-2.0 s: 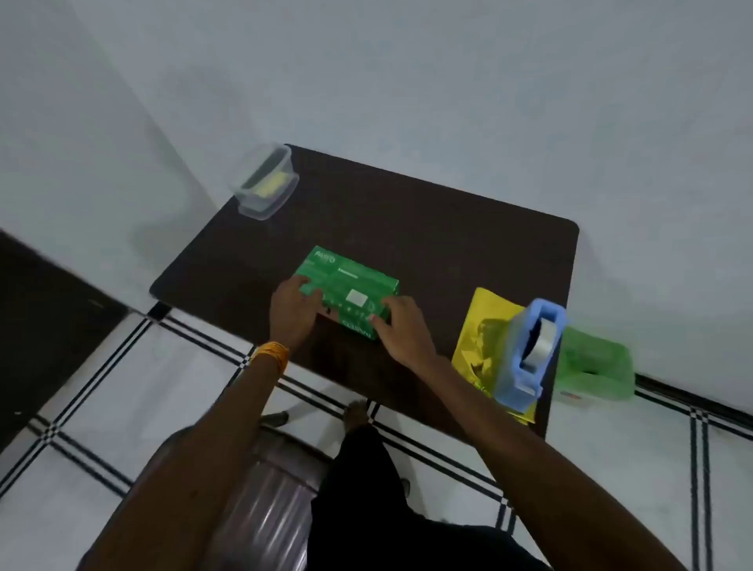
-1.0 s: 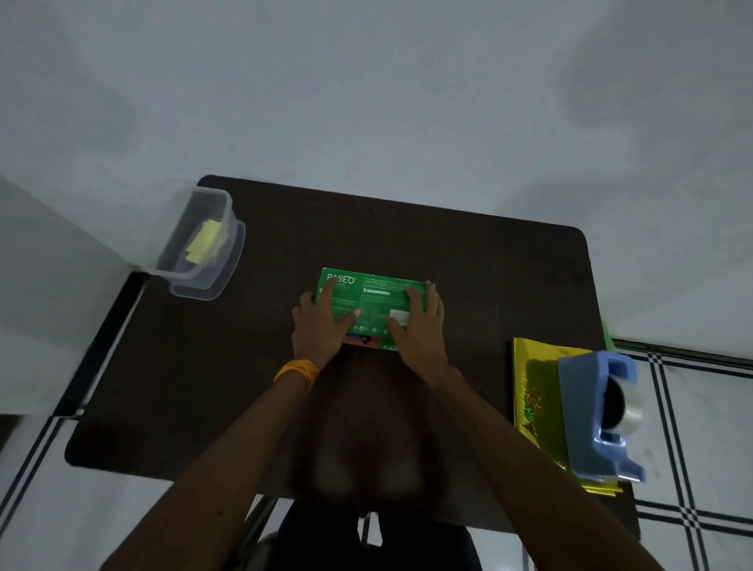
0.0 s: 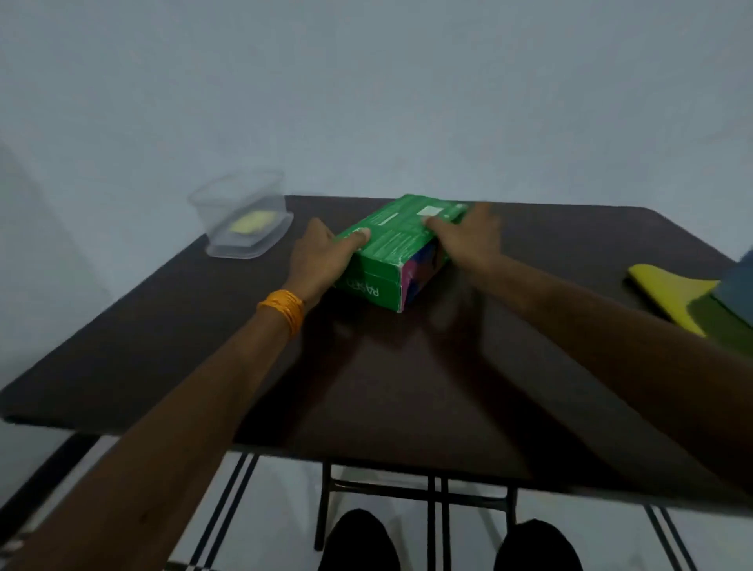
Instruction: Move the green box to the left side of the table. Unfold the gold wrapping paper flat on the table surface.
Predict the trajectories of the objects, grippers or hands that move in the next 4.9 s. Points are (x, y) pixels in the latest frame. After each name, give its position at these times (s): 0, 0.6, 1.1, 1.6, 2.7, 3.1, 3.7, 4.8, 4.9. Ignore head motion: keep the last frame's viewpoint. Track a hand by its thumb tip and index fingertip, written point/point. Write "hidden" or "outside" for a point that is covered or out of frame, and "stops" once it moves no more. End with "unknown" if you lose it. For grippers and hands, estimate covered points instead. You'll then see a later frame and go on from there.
green tissue box: (398, 251) (211, 295) (188, 287) (178, 289) stops
gold wrapping paper: (694, 306) (694, 306) (694, 306) (694, 306) (656, 306) (543, 304) (559, 297) (471, 279) (470, 275)
blue tape dispenser: (738, 291) (738, 291) (738, 291) (738, 291) outside (696, 288) (725, 290) stops
left hand: (367, 229)/(334, 244) (140, 287)/(152, 299) (106, 273)/(60, 252) (533, 241)/(526, 233) (635, 300)/(619, 262) (511, 299)/(483, 269) (508, 253)/(506, 261) (364, 264)/(365, 260) (363, 270)/(364, 266)
right hand: (423, 213)/(461, 213) (211, 276)/(225, 285) (220, 256)/(229, 273) (581, 225)/(586, 211) outside (723, 296)/outside (633, 275)/(622, 284) (547, 257)/(561, 244) (559, 258)/(572, 243)

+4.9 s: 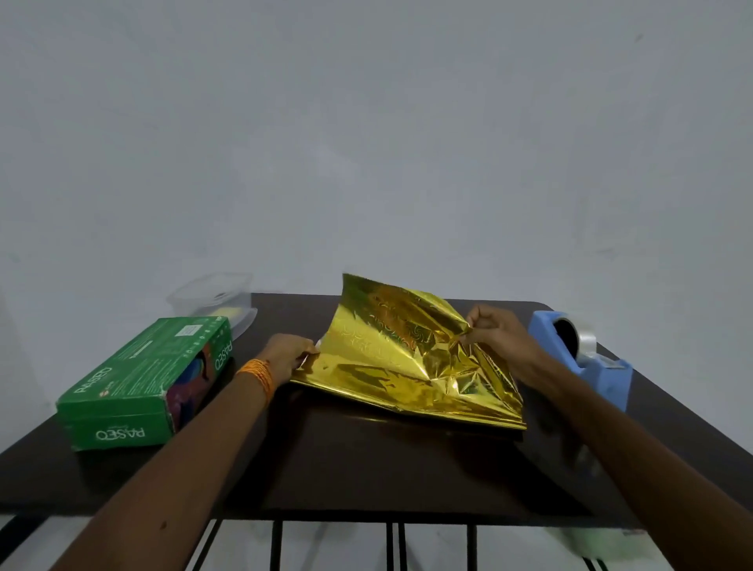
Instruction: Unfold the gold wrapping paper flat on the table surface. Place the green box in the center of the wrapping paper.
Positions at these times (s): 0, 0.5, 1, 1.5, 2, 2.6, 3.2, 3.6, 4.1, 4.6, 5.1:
green tissue box: (148, 380) (148, 380) (148, 380) (148, 380) (148, 380) (148, 380) (148, 380) (148, 380) (170, 376) (325, 348) (380, 325)
gold wrapping paper: (404, 358) (408, 380) (403, 390) (391, 414) (386, 404) (386, 401) (378, 407) (368, 411) (380, 426) stops
left hand: (317, 357)/(318, 353) (316, 359)/(316, 356) (302, 353)/(308, 348) (305, 367)/(309, 343) (341, 344)/(327, 334) (354, 373)/(338, 349) (347, 382)/(336, 354) (303, 334)/(290, 311) (187, 394)/(140, 350) (291, 378)/(296, 308) (340, 324)/(338, 325)
right hand: (461, 343)/(466, 331) (477, 376)/(466, 373) (436, 369)/(439, 374) (438, 388)/(428, 377) (409, 368)/(426, 350) (410, 358)/(426, 333) (412, 378)/(425, 351) (384, 348)/(395, 327) (289, 353)/(307, 319) (366, 300)/(364, 315) (431, 308)/(428, 321)

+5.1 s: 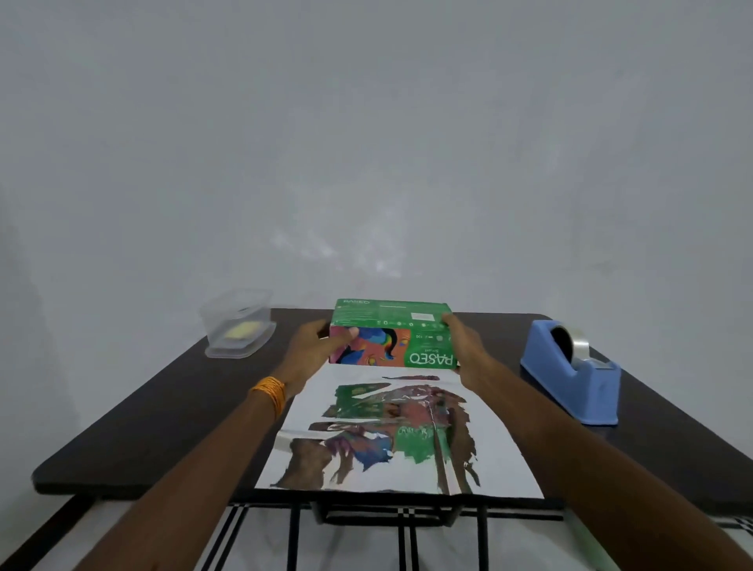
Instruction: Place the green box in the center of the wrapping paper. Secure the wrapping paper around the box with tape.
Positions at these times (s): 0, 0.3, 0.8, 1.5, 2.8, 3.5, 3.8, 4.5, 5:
green tissue box: (392, 333) (397, 349) (393, 356) (395, 360) (395, 360) (402, 364) (395, 364) (398, 366) (400, 355)
gold wrapping paper: (397, 418) (397, 418) (397, 418) (394, 419) (395, 417) (400, 416) (395, 414) (398, 417) (400, 396)
left hand: (357, 331)/(355, 333) (362, 349)/(360, 352) (354, 334)/(355, 354) (331, 329)/(330, 320) (322, 323)/(326, 279) (388, 357)/(390, 332) (387, 358)/(387, 328) (389, 357)/(391, 337) (389, 346)/(391, 333)
right hand: (437, 317)/(435, 330) (436, 328)/(436, 347) (438, 330)/(434, 355) (442, 334)/(442, 332) (479, 332)/(464, 334) (415, 349)/(415, 320) (406, 360)/(406, 342) (406, 358)/(409, 346) (407, 346)/(409, 336)

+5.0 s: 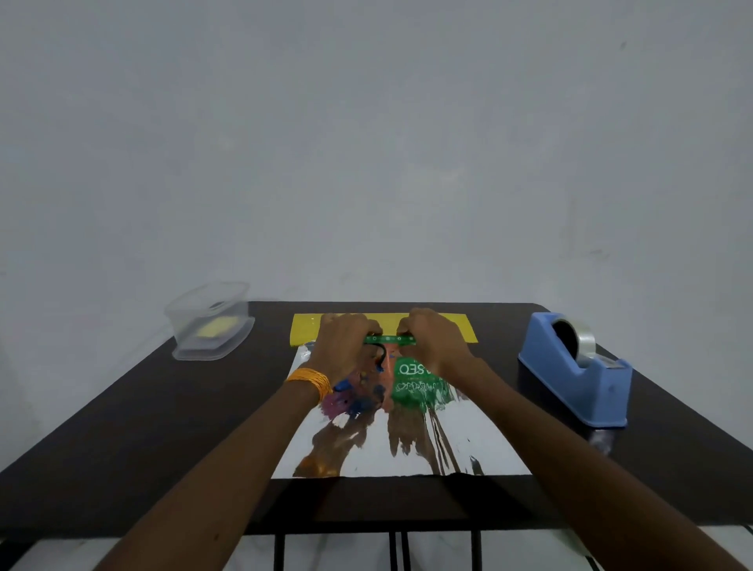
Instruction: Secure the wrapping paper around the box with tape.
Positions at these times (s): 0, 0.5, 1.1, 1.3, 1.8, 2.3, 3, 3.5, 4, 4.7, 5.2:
green tissue box: (389, 352) (392, 362) (391, 364) (391, 364) (396, 364) (396, 363) (395, 363) (391, 364) (392, 366) (374, 367) (393, 367)
left hand: (379, 345)/(380, 331) (377, 353)/(382, 332) (375, 349)/(378, 341) (384, 353)/(379, 342) (387, 345)/(388, 338) (385, 344)/(387, 337) (390, 344)/(390, 326) (388, 349)/(390, 334) (383, 355)/(390, 333) (279, 323)/(271, 330) (386, 341)/(388, 322)
right hand: (398, 346)/(401, 334) (406, 348)/(405, 343) (408, 345)/(405, 345) (409, 345)/(406, 345) (412, 361)/(416, 344) (449, 329)/(456, 339) (401, 346)/(400, 339) (399, 354)/(402, 343) (401, 348)/(401, 341) stops

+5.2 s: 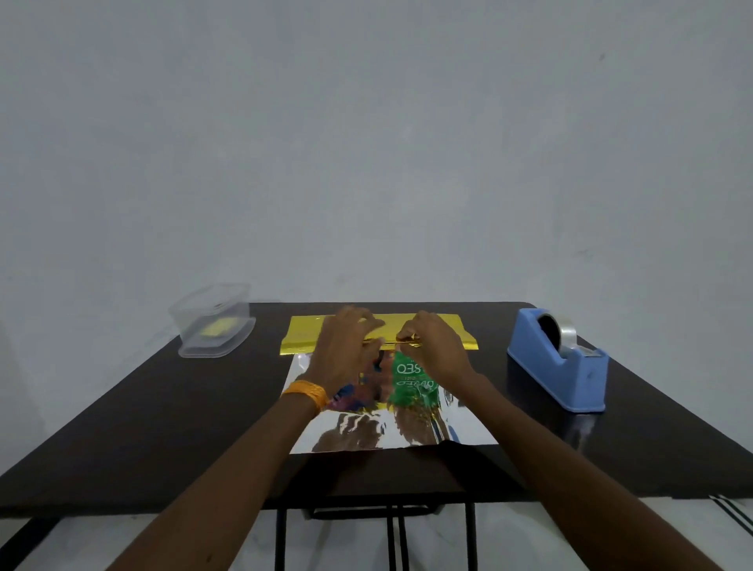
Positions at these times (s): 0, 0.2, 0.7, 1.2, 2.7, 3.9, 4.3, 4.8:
left hand: (382, 335)/(383, 317) (388, 341)/(395, 330) (390, 342)/(394, 331) (389, 341)/(392, 329) (348, 346)/(351, 337) (389, 343)/(387, 332) (388, 343)/(391, 334) (382, 345)/(389, 339)
right hand: (399, 344)/(400, 339) (407, 349)/(404, 335) (450, 320)/(448, 334) (445, 329)/(452, 339) (398, 344)/(399, 337) (402, 345)/(402, 339) (426, 339)/(424, 324) (558, 350)/(585, 334)

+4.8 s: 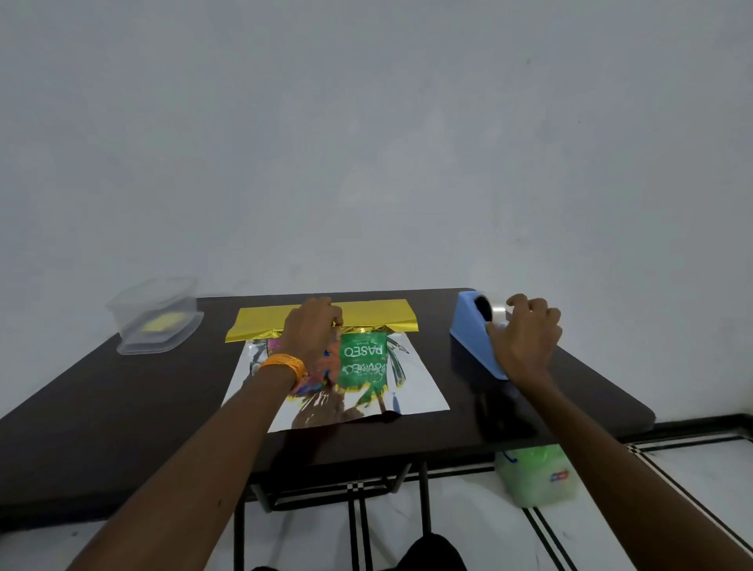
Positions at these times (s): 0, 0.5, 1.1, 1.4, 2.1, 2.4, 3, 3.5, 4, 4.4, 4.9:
blue tape dispenser: (484, 333) (469, 330) (454, 329) stops
piece of clear tape: hidden hidden hidden hidden hidden hidden (469, 328) (439, 303) (340, 290) (341, 293) (329, 331)
left hand: (332, 330)/(338, 324) (337, 330)/(339, 324) (337, 329)/(339, 322) (337, 330)/(339, 323) (336, 330)/(338, 325) (336, 330)/(339, 324) (335, 330)/(339, 322) (335, 331)/(341, 324) (339, 325)/(338, 312) (299, 332)/(302, 319) (300, 332)/(304, 321)
right hand: (491, 325)/(513, 311) (463, 330)/(485, 317) (477, 307)/(477, 325) (466, 323)/(476, 327) (464, 307)/(468, 310) (467, 315)/(466, 318) (464, 329)/(477, 349) (432, 325)/(434, 307) (346, 335)/(339, 289) (342, 334)/(339, 291) (330, 331)/(331, 336)

